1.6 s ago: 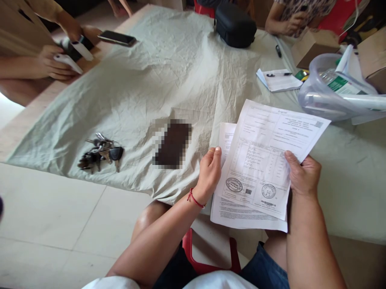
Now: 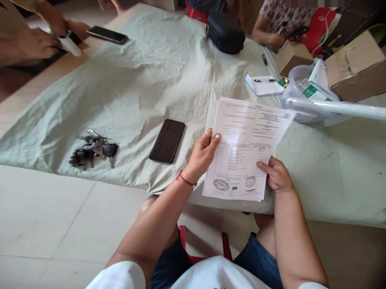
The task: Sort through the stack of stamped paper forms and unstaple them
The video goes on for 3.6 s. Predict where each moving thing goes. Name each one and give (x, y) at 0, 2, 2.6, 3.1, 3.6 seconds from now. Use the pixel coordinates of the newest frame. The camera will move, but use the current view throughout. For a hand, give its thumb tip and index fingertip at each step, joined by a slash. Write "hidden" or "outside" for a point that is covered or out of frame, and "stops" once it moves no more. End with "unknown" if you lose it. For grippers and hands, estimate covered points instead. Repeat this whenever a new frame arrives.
stack of stamped paper forms: (244, 151) (241, 191) (236, 195) (234, 196) (235, 201)
left hand: (222, 133)/(223, 135) (228, 153)/(226, 166) (241, 162)/(238, 174) (241, 165)/(234, 170) (241, 166)/(232, 171)
right hand: (257, 160)/(256, 152) (273, 182)/(263, 181) (253, 157)/(247, 146) (243, 154)/(236, 146) (240, 153)/(233, 146)

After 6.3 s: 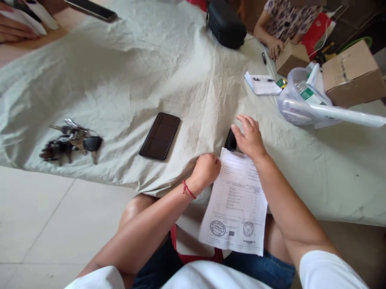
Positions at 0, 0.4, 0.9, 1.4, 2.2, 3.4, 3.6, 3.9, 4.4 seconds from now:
stack of stamped paper forms: (236, 202) (235, 203) (235, 202) (235, 202) (234, 173) (239, 150) (243, 150) (249, 146) (250, 145)
left hand: (216, 162)/(214, 167) (218, 163)/(214, 168) (220, 163)/(218, 169) (218, 165)/(216, 167) (221, 147)/(206, 148) (221, 136)/(216, 142) (218, 136)/(215, 143) (216, 136)/(214, 142) (211, 137)/(210, 135)
right hand: (231, 124)/(232, 117) (212, 124)/(215, 118) (213, 124)/(214, 123) (217, 118)/(219, 115) (292, 138)/(262, 142) (253, 150)/(258, 145) (260, 149)/(263, 145) (271, 147)/(276, 143) (273, 146)/(277, 142)

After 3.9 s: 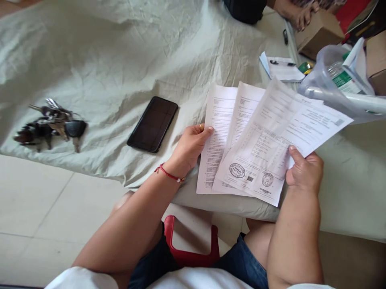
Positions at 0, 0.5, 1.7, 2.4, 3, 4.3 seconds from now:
left hand: (219, 128)/(217, 135) (213, 129)/(213, 125) (220, 127)/(209, 132) (213, 137)/(215, 121) (222, 133)/(217, 136) (227, 129)/(224, 135)

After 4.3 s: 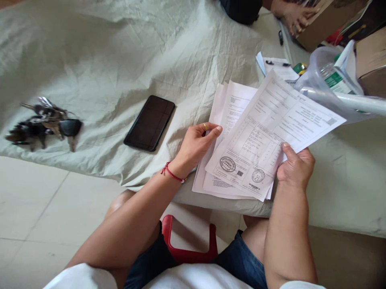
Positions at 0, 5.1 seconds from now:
stack of stamped paper forms: (258, 140) (251, 152)

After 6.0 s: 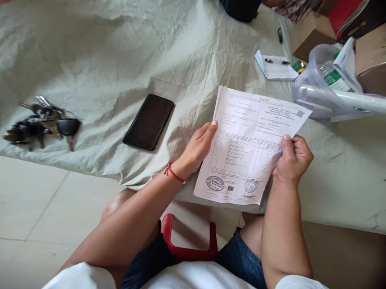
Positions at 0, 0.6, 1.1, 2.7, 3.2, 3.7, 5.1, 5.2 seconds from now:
stack of stamped paper forms: (246, 146) (243, 150) (244, 150) (312, 121) (279, 129) (281, 128) (242, 193) (240, 195)
left hand: (222, 120)/(225, 133) (227, 133)/(226, 135) (227, 132)/(223, 139) (235, 133)/(220, 134) (231, 164)/(229, 143) unknown
right hand: (284, 135)/(282, 137) (276, 134)/(274, 134) (277, 133)/(274, 133) (295, 150)/(303, 128) (262, 161)/(272, 134) (267, 163)/(268, 144) (275, 165)/(264, 165) (274, 160)/(265, 161)

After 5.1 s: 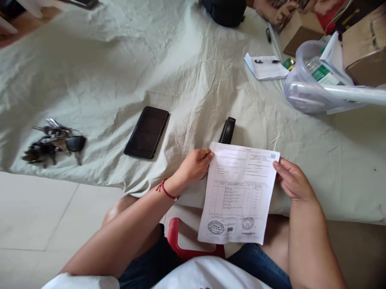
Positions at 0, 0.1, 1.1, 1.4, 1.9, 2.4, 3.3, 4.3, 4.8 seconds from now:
stack of stamped paper forms: (239, 193) (238, 195) (236, 203) (232, 204) (231, 204) (231, 205) (231, 204) (233, 157) (235, 142)
left hand: (214, 151)/(207, 163) (214, 153)/(209, 165) (212, 156)/(207, 159) (213, 155)/(210, 160) (214, 154)/(211, 159) (213, 154)/(213, 159) (215, 155)/(217, 163) (201, 121)/(194, 130) (216, 143)/(213, 148)
right hand: (270, 163)/(261, 164) (269, 159)/(261, 160) (269, 140)/(270, 137) (237, 147)/(222, 137) (234, 155)/(218, 138) (234, 156)/(221, 139) (238, 155)/(223, 140) (262, 152)/(259, 144) (257, 143)/(258, 138)

